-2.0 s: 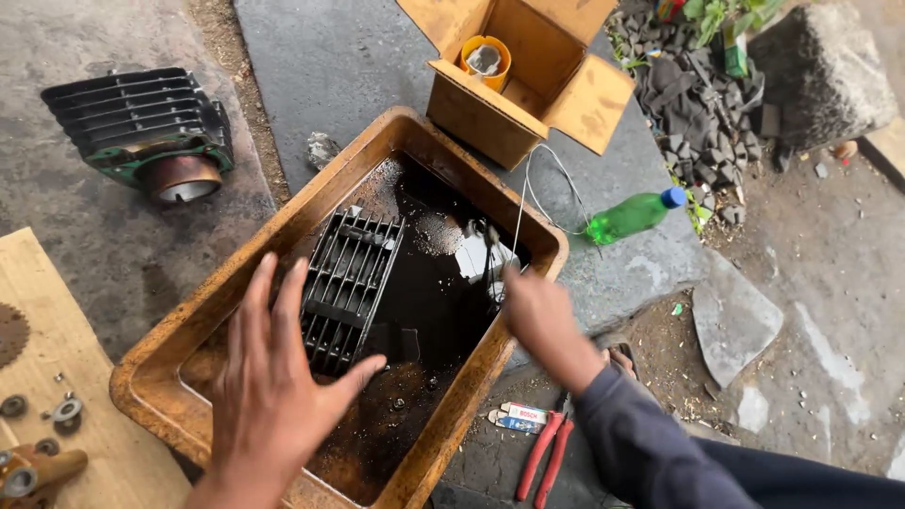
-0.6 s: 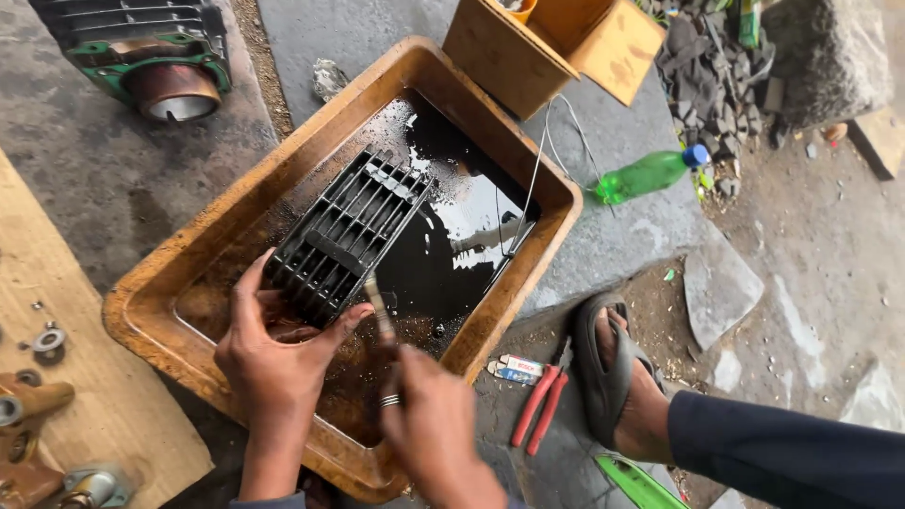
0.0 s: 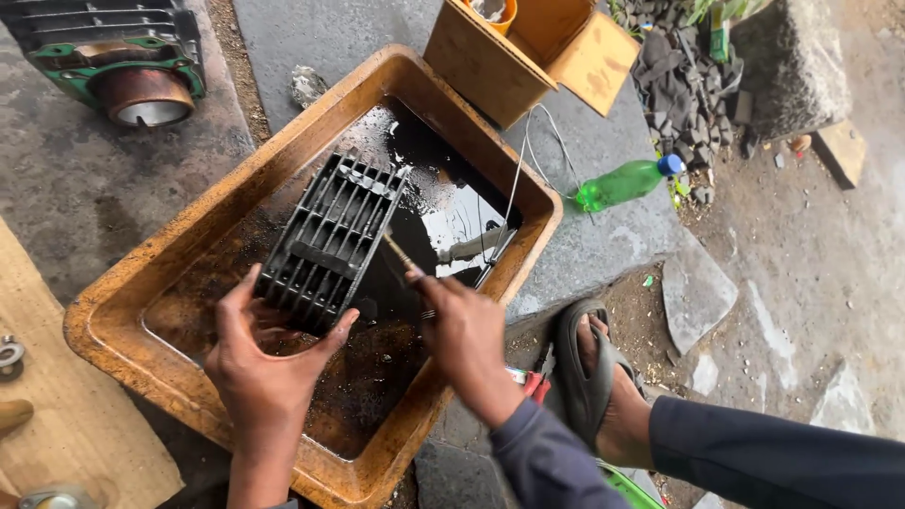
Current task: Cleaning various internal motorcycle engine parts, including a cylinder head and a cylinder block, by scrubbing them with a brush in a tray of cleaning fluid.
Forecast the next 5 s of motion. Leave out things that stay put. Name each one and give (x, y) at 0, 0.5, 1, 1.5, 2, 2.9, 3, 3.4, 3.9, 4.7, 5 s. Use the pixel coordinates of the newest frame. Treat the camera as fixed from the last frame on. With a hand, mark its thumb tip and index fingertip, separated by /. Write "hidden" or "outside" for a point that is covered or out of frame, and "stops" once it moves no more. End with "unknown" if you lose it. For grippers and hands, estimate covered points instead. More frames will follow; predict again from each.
black finned cylinder head: (331, 243) (332, 238) (323, 230) (341, 204) (413, 199) (410, 195) (412, 191) (407, 182) (396, 185) (391, 176) (392, 196)
old toothbrush: (410, 266) (419, 268) (392, 307) (391, 308) (424, 298) (441, 253) (406, 291) (402, 299) (460, 272) (449, 243) (464, 240)
left hand: (347, 312)/(264, 270) (344, 305)/(261, 265) (333, 280)/(235, 242) (352, 241)/(254, 160) (453, 226)/(434, 151) (445, 220)/(426, 148) (443, 219)/(424, 146) (437, 207)/(410, 136) (431, 207)/(397, 137) (428, 202)/(401, 125) (430, 219)/(404, 137)
right hand: (436, 307)/(421, 277) (445, 298)/(432, 265) (429, 353)/(410, 311) (436, 345)/(402, 309) (440, 329)/(426, 299) (476, 281)/(445, 244) (442, 324)/(422, 302) (453, 326)/(420, 282) (496, 300)/(469, 282) (476, 279)/(450, 247) (493, 283)/(472, 245)

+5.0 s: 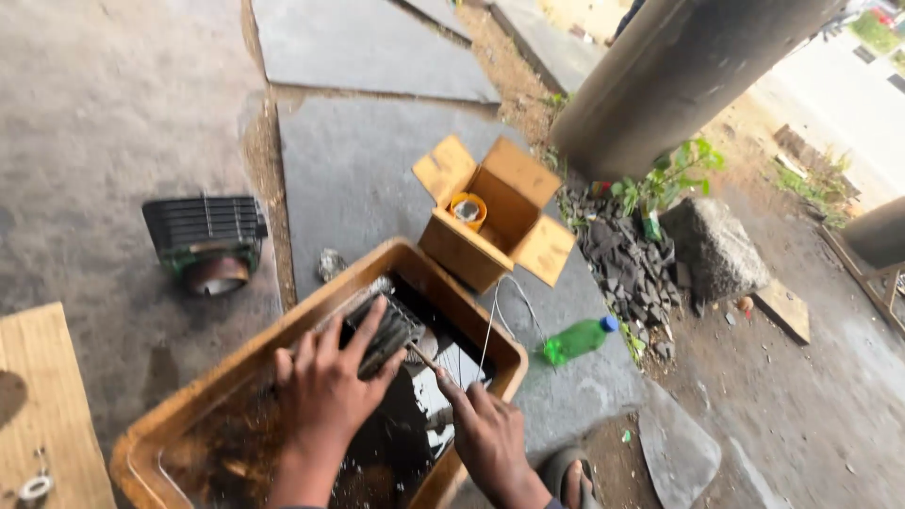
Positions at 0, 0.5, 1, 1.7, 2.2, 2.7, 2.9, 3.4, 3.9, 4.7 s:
black finned cylinder head: (376, 335) (392, 346) (363, 370) (371, 363) (380, 351) (344, 354) (339, 367) (331, 367) (306, 377) (303, 386)
old toothbrush: (436, 369) (446, 383) (486, 438) (435, 419) (449, 439) (449, 441) (477, 429) (356, 442) (334, 478) (338, 489)
left hand: (404, 351)/(385, 294) (417, 367)/(401, 305) (377, 400)/(386, 344) (375, 349)/(380, 330) (398, 355)/(391, 343) (342, 329)/(342, 328) (329, 327)/(330, 324) (313, 328)/(318, 330) (243, 382)/(252, 368) (238, 399)/(239, 377)
right hand: (462, 405)/(441, 372) (465, 417)/(450, 391) (505, 460)/(498, 439) (434, 440)/(439, 413) (461, 476)/(462, 442) (463, 456)/(460, 430) (481, 438)/(484, 425) (364, 507)/(366, 447) outside/(348, 478) outside/(344, 463)

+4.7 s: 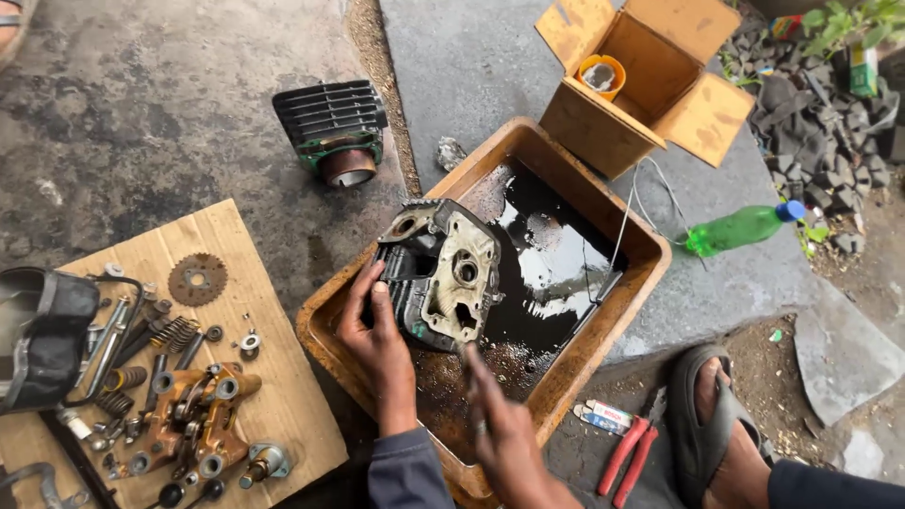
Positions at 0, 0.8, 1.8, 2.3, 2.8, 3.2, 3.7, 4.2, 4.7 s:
black finned cylinder head: (436, 274) (441, 275) (450, 296) (452, 292) (475, 290) (427, 313) (388, 304) (438, 291) (407, 312)
old toothbrush: (471, 368) (530, 320) (503, 357) (525, 321) (600, 304) (591, 345) (529, 383) (533, 401) (518, 386)
left hand: (380, 283)/(378, 263) (390, 280)/(383, 264) (467, 339)/(406, 276) (467, 337)/(404, 277) (474, 339)/(428, 258) (429, 352)/(500, 277) (465, 366)/(481, 301) (526, 323)/(507, 316) (435, 317)/(418, 314)
right hand: (480, 404)/(476, 346) (563, 382)/(543, 330) (519, 374)/(505, 362) (563, 349)/(538, 314) (622, 335)/(616, 310) (604, 381)/(600, 345) (558, 420)/(541, 377) (562, 425)/(543, 396) (535, 429)/(524, 407)

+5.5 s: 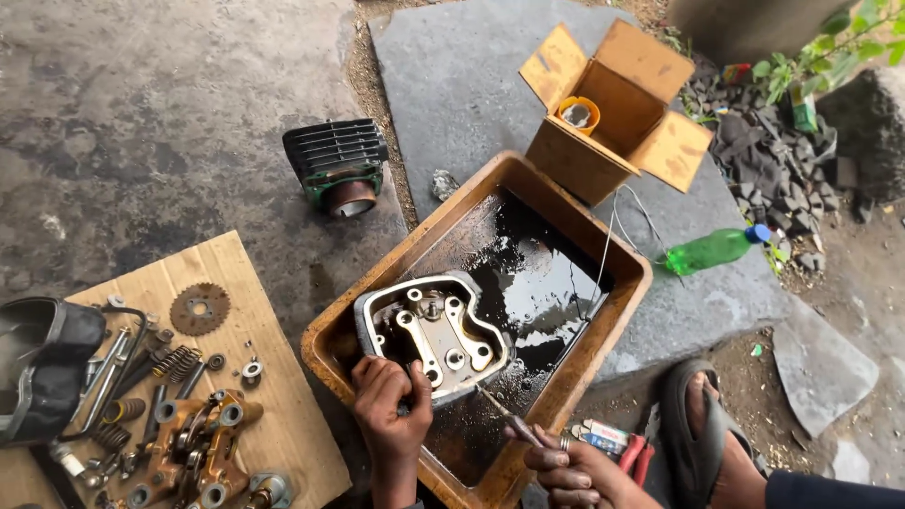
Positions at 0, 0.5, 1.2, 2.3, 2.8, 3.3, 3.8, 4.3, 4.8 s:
black finned cylinder head: (428, 339) (417, 339) (413, 351) (420, 321) (414, 332) stops
old toothbrush: (515, 423) (513, 410) (511, 390) (516, 371) (501, 397) (509, 403) (522, 393) (537, 401) (504, 408)
left hand: (416, 365)/(409, 402) (412, 331)/(400, 375) (419, 314)/(400, 354) (414, 324)/(406, 357) (409, 328)/(398, 362) (417, 332)/(405, 368) (416, 341)/(404, 372) (415, 346)/(405, 380) (408, 359)/(403, 393)

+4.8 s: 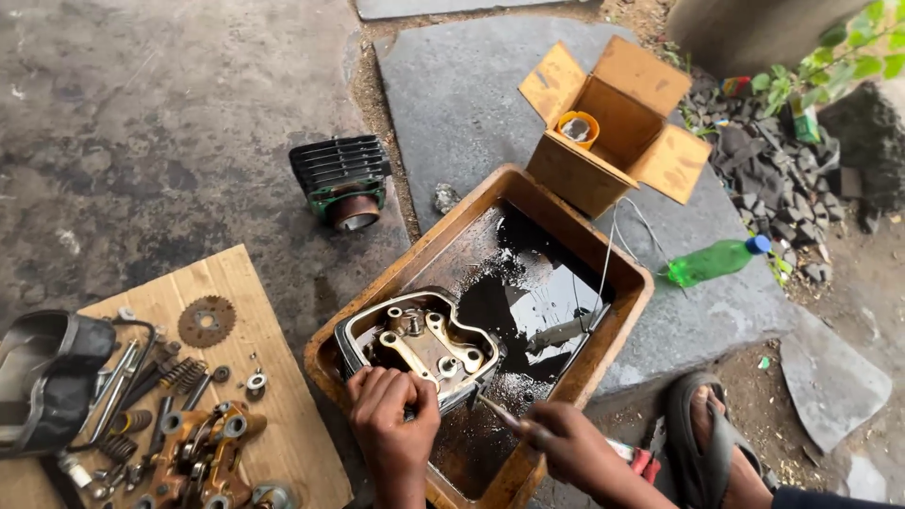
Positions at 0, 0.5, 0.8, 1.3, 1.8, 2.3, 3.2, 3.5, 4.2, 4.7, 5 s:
black finned cylinder head: (420, 351) (418, 347) (413, 350) (417, 346) (417, 346) (439, 341) (436, 299) (431, 291) (401, 302) (442, 285) (439, 308)
old toothbrush: (509, 420) (503, 411) (506, 411) (537, 433) (531, 405) (594, 370) (578, 369) (576, 367) (575, 368) (554, 333) (586, 374)
left hand: (412, 372)/(408, 407) (410, 371)/(411, 410) (406, 374)/(407, 410) (408, 368)/(407, 404) (410, 367)/(411, 405) (394, 291)/(377, 343) (416, 305)/(369, 289) (456, 338)/(378, 317) (435, 318)/(363, 242) (477, 299)/(408, 224) (431, 345)/(386, 289)
right hand: (529, 428)/(528, 437) (537, 443)/(505, 405) (542, 443)/(523, 418) (556, 460)/(540, 439) (557, 411)/(541, 411) (633, 401)/(608, 391) (603, 402)/(590, 385) (600, 403)/(587, 385) (586, 399)/(580, 371) (574, 355)/(570, 338) (607, 410)/(595, 370)

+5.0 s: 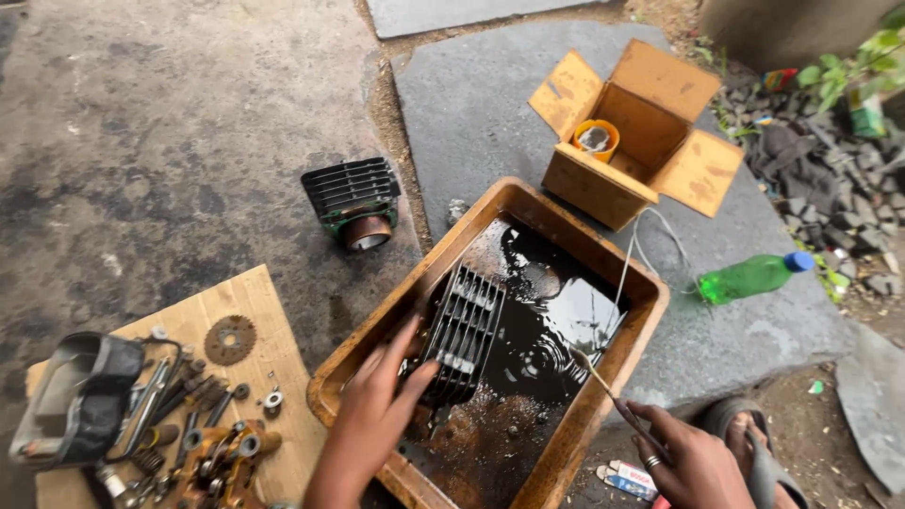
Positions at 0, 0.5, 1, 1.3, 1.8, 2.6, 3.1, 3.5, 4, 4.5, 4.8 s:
black finned cylinder head: (458, 336) (472, 326) (461, 360) (446, 381) (408, 368) (461, 378) (473, 379) (476, 382) (465, 398) (478, 392) (467, 399)
old toothbrush: (617, 403) (614, 399) (628, 392) (619, 387) (604, 381) (584, 377) (564, 425) (573, 412) (569, 438) (545, 434) (548, 450)
left hand: (448, 373)/(410, 316) (417, 395)/(416, 359) (468, 372)/(461, 350) (445, 354)/(436, 367) (496, 352)/(496, 350) (520, 358)/(477, 348) (503, 350)/(470, 347) (496, 358)/(463, 353) (487, 377)/(451, 364) (505, 376)/(472, 358) (502, 374)/(472, 362)
right hand: (638, 442)/(627, 399) (633, 442)/(627, 397) (646, 433)/(650, 398) (634, 415)/(628, 386) (626, 414)/(613, 392) (615, 410)/(596, 375) (616, 460)/(587, 429) (618, 444)/(595, 420) (604, 467)/(582, 444) (577, 467)/(558, 447) (584, 476)/(570, 461)

